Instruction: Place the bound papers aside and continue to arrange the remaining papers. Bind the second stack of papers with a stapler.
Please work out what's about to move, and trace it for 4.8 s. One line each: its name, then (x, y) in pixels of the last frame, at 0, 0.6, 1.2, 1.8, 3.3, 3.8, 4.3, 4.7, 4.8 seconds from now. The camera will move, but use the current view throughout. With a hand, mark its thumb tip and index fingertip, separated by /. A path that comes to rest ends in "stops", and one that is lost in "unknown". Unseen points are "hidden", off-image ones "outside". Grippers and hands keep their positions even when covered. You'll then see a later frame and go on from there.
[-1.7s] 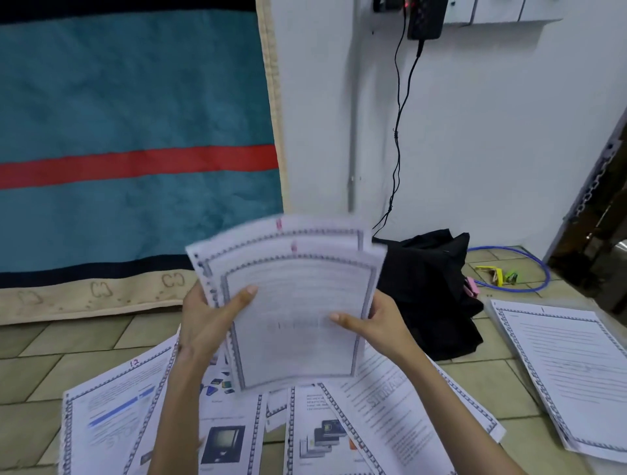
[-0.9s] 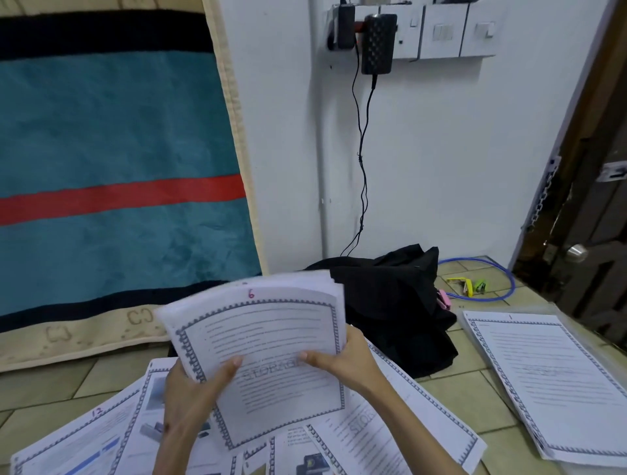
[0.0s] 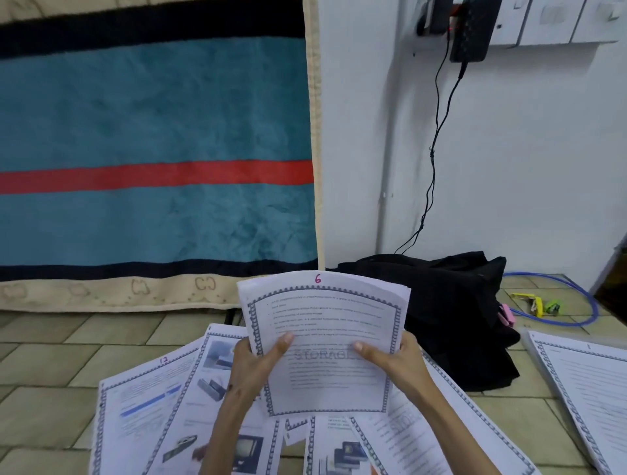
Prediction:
paper stack numbered 6: (325, 345) (325, 343) (334, 359) (360, 395) (422, 413) (421, 412) (427, 410) (424, 425) (424, 427)
small pink stapler: (507, 314) (507, 314) (507, 314) (507, 314) (514, 311) (511, 307) (501, 301) (462, 306) (460, 314)
left hand: (300, 336)/(287, 330) (305, 359)/(283, 354) (286, 331)/(290, 331) (289, 299)/(301, 302) (402, 349)/(401, 348) (400, 349)/(399, 348) (397, 347)/(400, 342) (395, 356)/(394, 348) (396, 356)/(395, 348)
right hand: (353, 345)/(356, 332) (347, 354)/(352, 341) (354, 355)/(354, 340) (387, 399)/(377, 386) (513, 318)/(517, 328) (504, 309)/(514, 321) (498, 311)/(498, 295) (453, 305)/(439, 299) (443, 310)/(434, 306)

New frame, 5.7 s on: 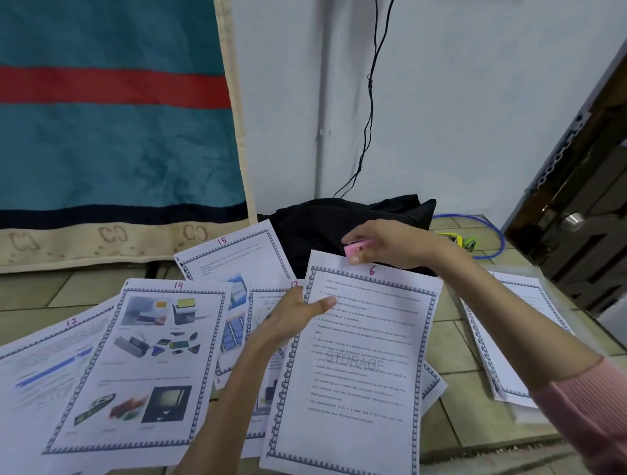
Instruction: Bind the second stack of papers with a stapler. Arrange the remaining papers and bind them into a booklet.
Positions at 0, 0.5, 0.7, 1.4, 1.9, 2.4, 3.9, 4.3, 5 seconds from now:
paper stack numbered 6: (355, 364) (356, 361) (354, 357) (354, 355) (351, 357) (359, 359) (549, 313) (533, 324) (452, 290)
small pink stapler: (358, 249) (345, 253) (342, 252) (339, 251) (338, 254) (432, 247) (437, 290) stops
left hand: (339, 294)/(341, 291) (346, 293)/(347, 289) (344, 291)/(347, 286) (344, 291)/(350, 290) (341, 293)/(347, 291) (345, 295)/(350, 288) (490, 322)/(475, 277) (483, 331)/(474, 306) (444, 312)/(441, 278)
right hand: (348, 256)/(342, 240) (331, 267)/(325, 251) (329, 264)/(326, 254) (327, 259)/(325, 254) (327, 261)/(322, 253) (421, 245)/(425, 257) (595, 337)/(574, 315) (573, 348)/(560, 331) (470, 306)/(479, 288)

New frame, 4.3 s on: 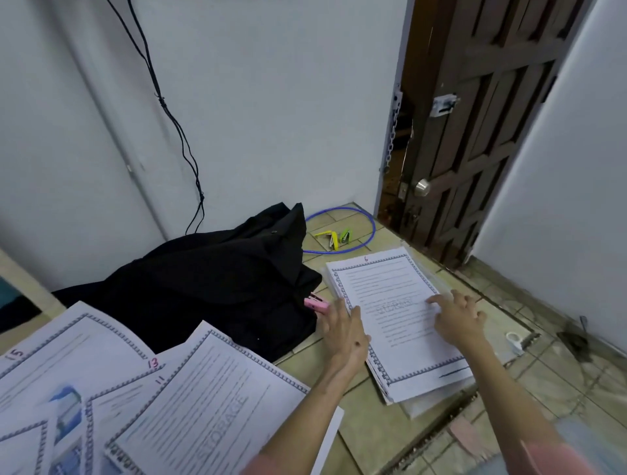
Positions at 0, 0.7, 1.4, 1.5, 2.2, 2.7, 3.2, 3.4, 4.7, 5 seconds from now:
paper stack numbered 6: (400, 311) (278, 338) stops
printed sheet numbered 11: (220, 411) (220, 411) (220, 411) (220, 411) (220, 411) (220, 411) (220, 411) (220, 411) (224, 445) (209, 435)
printed sheet numbered 14: (25, 451) (25, 451) (25, 451) outside outside outside outside outside outside outside
printed sheet numbered 15: (61, 372) (61, 372) (61, 372) (61, 372) (61, 372) outside hidden hidden hidden hidden
left hand: (366, 330)/(354, 306) (321, 332)/(310, 296) outside outside outside outside outside outside outside outside
right hand: (441, 313)/(430, 299) (347, 312)/(352, 287) outside outside outside/(99, 447) outside/(102, 452) outside/(104, 454) outside/(104, 452) (198, 409)/(244, 335) (204, 386)/(232, 322)

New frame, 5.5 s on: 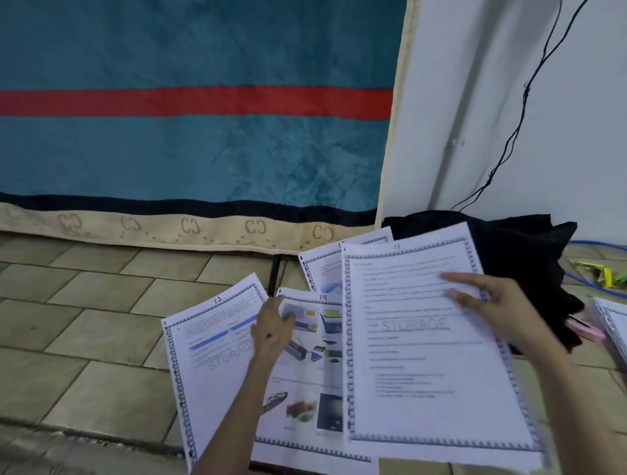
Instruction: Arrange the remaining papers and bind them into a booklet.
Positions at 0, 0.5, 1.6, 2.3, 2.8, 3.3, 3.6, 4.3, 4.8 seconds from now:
printed sheet numbered 11: (426, 338) (317, 367) (406, 335) (422, 358) (357, 361) (462, 395) (479, 389) (482, 395) (467, 362)
printed sheet numbered 12: (211, 362) (211, 369) (275, 317) (312, 352) (302, 278) (343, 342) (367, 379) (419, 461) hidden
printed sheet numbered 13: (396, 381) (396, 381) (396, 381) (396, 381) (396, 381) (396, 381) (429, 316) (464, 308) (508, 259)
left hand: (292, 310)/(281, 296) (201, 349)/(174, 347) (241, 258)/(244, 250) (279, 293)/(288, 294) (307, 301)/(320, 302) (366, 322)/(371, 316) (377, 315)/(376, 304) (379, 275)/(383, 274) (389, 283)/(399, 282)
right hand: (441, 294)/(439, 277) (339, 343)/(338, 315) (432, 309)/(429, 310) (447, 323)/(444, 322) (392, 326)/(397, 316) (490, 370)/(493, 362) (506, 360)/(507, 354) (513, 368)/(505, 358) (508, 327)/(506, 309)

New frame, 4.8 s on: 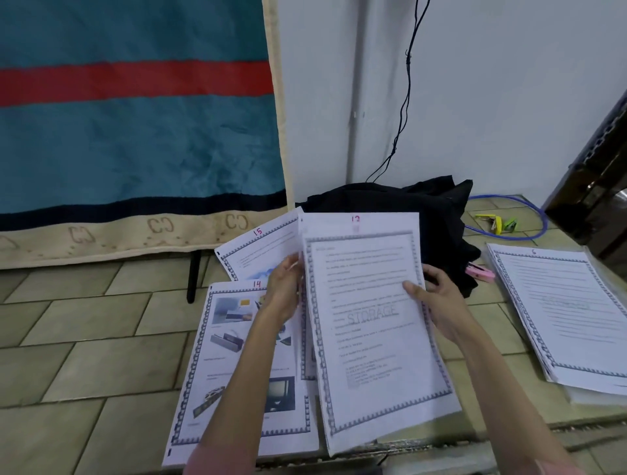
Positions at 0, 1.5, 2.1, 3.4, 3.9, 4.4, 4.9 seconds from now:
printed sheet numbered 11: (374, 323) (327, 322) (364, 335) (320, 299) (316, 247) (317, 271) (311, 264)
printed sheet numbered 13: (343, 223) (195, 238) (328, 246) (299, 192) hidden hidden hidden
printed sheet numbered 14: (235, 362) (243, 253) (287, 294) (250, 277) (302, 124) hidden hidden
printed sheet numbered 15: (263, 255) (263, 255) (262, 287) (305, 191) (217, 245) (213, 227) hidden
left hand: (304, 262)/(313, 259) (256, 274)/(266, 274) (242, 270)/(244, 276) (258, 234)/(266, 238) (270, 250)/(258, 240) (277, 238)/(264, 232) (281, 266)/(267, 256)
right hand: (404, 285)/(409, 268) (365, 283)/(354, 279) (393, 302)/(386, 290) (359, 266)/(350, 254) (361, 225)/(361, 209) (353, 237)/(354, 227) (342, 276)/(344, 259)

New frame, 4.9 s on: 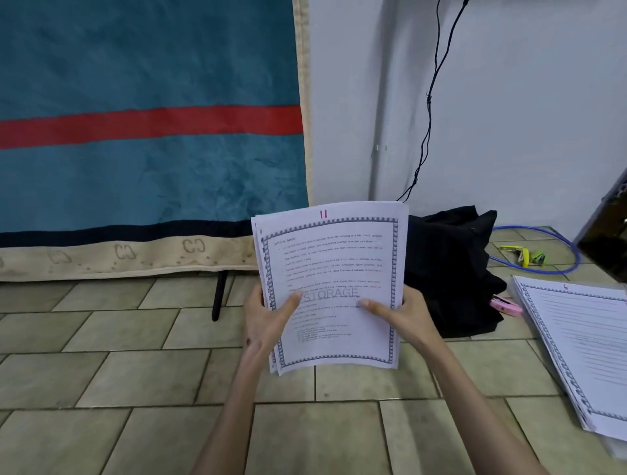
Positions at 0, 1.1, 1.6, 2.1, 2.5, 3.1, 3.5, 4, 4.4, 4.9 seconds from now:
small pink stapler: (506, 307) (506, 307) (506, 307) (506, 307) (506, 307) (506, 307) (500, 304) (521, 250) (458, 251) (450, 259)
printed sheet numbered 11: (331, 289) (332, 289) (352, 295) (429, 343) (436, 353) (436, 342) (433, 345) (449, 348) (456, 350) (462, 352)
left hand: (302, 289)/(290, 279) (312, 319)/(301, 312) (336, 326)/(324, 319) (368, 255)/(374, 242) (381, 263)/(393, 263) (400, 289)/(407, 292) (404, 292)/(408, 292) (425, 291)/(429, 292) (438, 292)/(447, 294) (445, 292)/(455, 296)
right hand: (361, 302)/(363, 285) (352, 315)/(357, 298) (377, 311)/(380, 302) (457, 363)/(449, 340) (473, 330)/(463, 323) (465, 314)/(458, 307) (497, 309)/(499, 294) (514, 241)/(506, 249) (444, 272)/(437, 252) (432, 271)/(430, 263)

